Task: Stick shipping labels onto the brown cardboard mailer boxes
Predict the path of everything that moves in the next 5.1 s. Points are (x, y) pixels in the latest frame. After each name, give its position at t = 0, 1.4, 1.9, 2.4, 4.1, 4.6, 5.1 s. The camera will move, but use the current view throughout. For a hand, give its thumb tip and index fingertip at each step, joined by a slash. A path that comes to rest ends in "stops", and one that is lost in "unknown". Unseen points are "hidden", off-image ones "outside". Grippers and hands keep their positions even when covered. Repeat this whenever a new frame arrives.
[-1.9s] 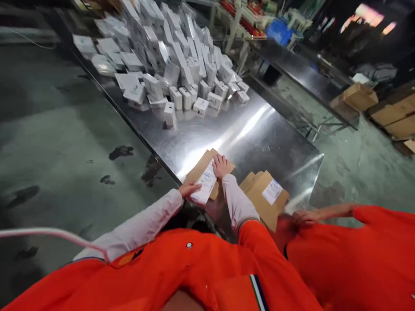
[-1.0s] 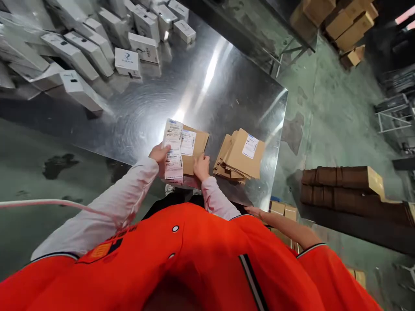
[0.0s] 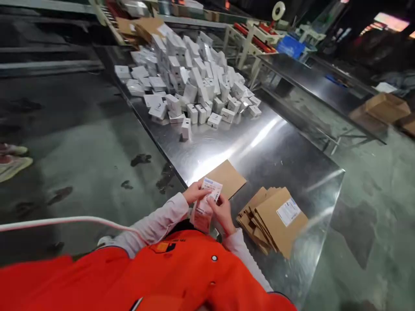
strip of white shipping labels: (206, 203) (212, 195) (213, 183) (222, 174) (209, 193) (215, 186) (223, 176)
flat brown cardboard mailer: (224, 181) (224, 181) (228, 186) (277, 203) (280, 212) (280, 212) hidden
flat brown cardboard mailer: hidden hidden hidden (221, 187) (221, 187) (226, 191) (282, 211)
left hand: (217, 195)/(212, 193) (211, 202)/(209, 200) (212, 177)/(211, 178) (219, 175)/(216, 173) (202, 203)/(200, 200) unknown
right hand: (209, 198)/(210, 196) (238, 172)/(240, 174) (231, 191)/(239, 191) (286, 216)/(291, 213) (237, 174)/(241, 174) (230, 194)/(237, 194) (293, 218)/(308, 222)

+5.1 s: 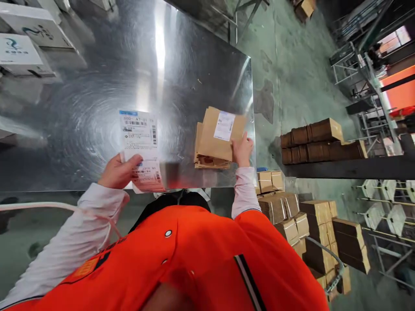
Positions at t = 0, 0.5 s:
strip of white shipping labels: (141, 150) (170, 184)
left hand: (147, 154)/(142, 155) (172, 180)/(168, 180)
right hand: (230, 135)/(241, 129) (168, 185)/(172, 183)

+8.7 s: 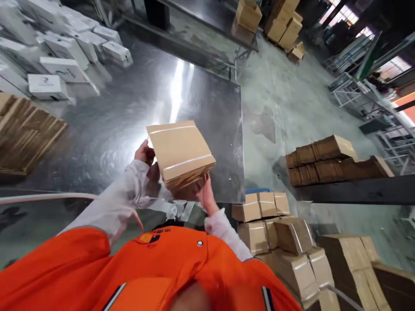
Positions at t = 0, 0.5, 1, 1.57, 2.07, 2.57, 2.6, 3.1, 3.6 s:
bundle of blank cardboard mailers: (181, 155) (169, 165) (176, 169) (177, 168) (173, 160) (183, 166) (183, 166) (180, 162) (180, 162)
white plastic strap: (172, 129) (181, 143) (173, 145) (172, 141) (204, 134) stops
white plastic strap: (187, 162) (159, 182) (167, 193) (204, 183) (192, 186) (191, 189) (191, 189) (195, 211) (217, 212)
right hand: (207, 173)/(201, 171) (199, 151)/(210, 148) (157, 184)/(160, 171) (149, 181)/(147, 159) (208, 172)/(212, 164) (210, 179)/(221, 184) (210, 181)/(221, 186) (203, 212)/(210, 223) (234, 217)/(234, 219)

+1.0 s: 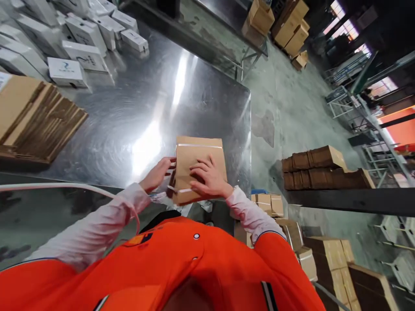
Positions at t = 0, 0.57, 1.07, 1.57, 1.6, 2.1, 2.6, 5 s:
bundle of blank cardboard mailers: (199, 168) (201, 167) (203, 161) (210, 167) (210, 167) (211, 164) (211, 164) hidden
white plastic strap: (199, 146) (197, 141) (225, 138) stops
white plastic strap: (188, 190) (222, 183) (212, 185) (209, 187) (208, 187) (206, 208) (227, 209) (137, 134)
left hand: (174, 158)/(177, 158) (176, 140)/(179, 140) (195, 128)/(191, 120) (222, 164)/(222, 163) (222, 164)/(222, 162) (232, 186)/(232, 181) (218, 188)/(220, 188) unknown
right hand: (184, 182)/(184, 170) (175, 178)/(173, 158) (228, 173)/(229, 165) (228, 180)/(236, 184) (228, 182)/(236, 186) (216, 209)/(222, 220) (243, 215)/(242, 217) unknown

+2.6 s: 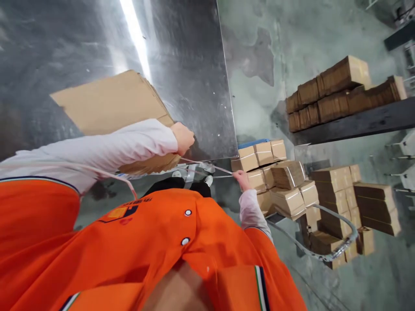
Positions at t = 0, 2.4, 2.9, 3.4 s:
bundle of blank cardboard mailers: (118, 119) hidden hidden (56, 136)
white plastic strap: (158, 75) (158, 75) (32, 144) outside
white plastic strap: (207, 168) (59, 109) (62, 164) (20, 176)

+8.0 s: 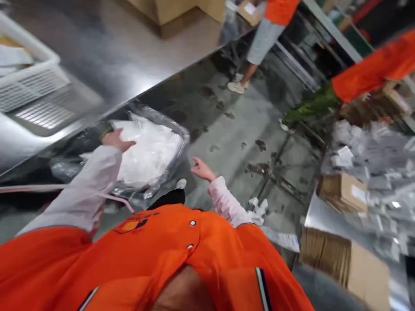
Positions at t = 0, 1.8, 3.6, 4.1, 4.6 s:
strip of white shipping labels: (280, 238) (332, 267) (401, 272) outside outside
flat brown cardboard mailer: hidden (367, 264) (367, 264) (360, 271) outside
left hand: (137, 140)/(125, 135) (293, 248)/(290, 242) (328, 245)/(319, 240) (372, 246)/(364, 244) (403, 265)/(379, 252)
right hand: (192, 170)/(190, 167) (295, 245)/(293, 247) (374, 270)/(386, 280) (355, 268)/(360, 275) outside

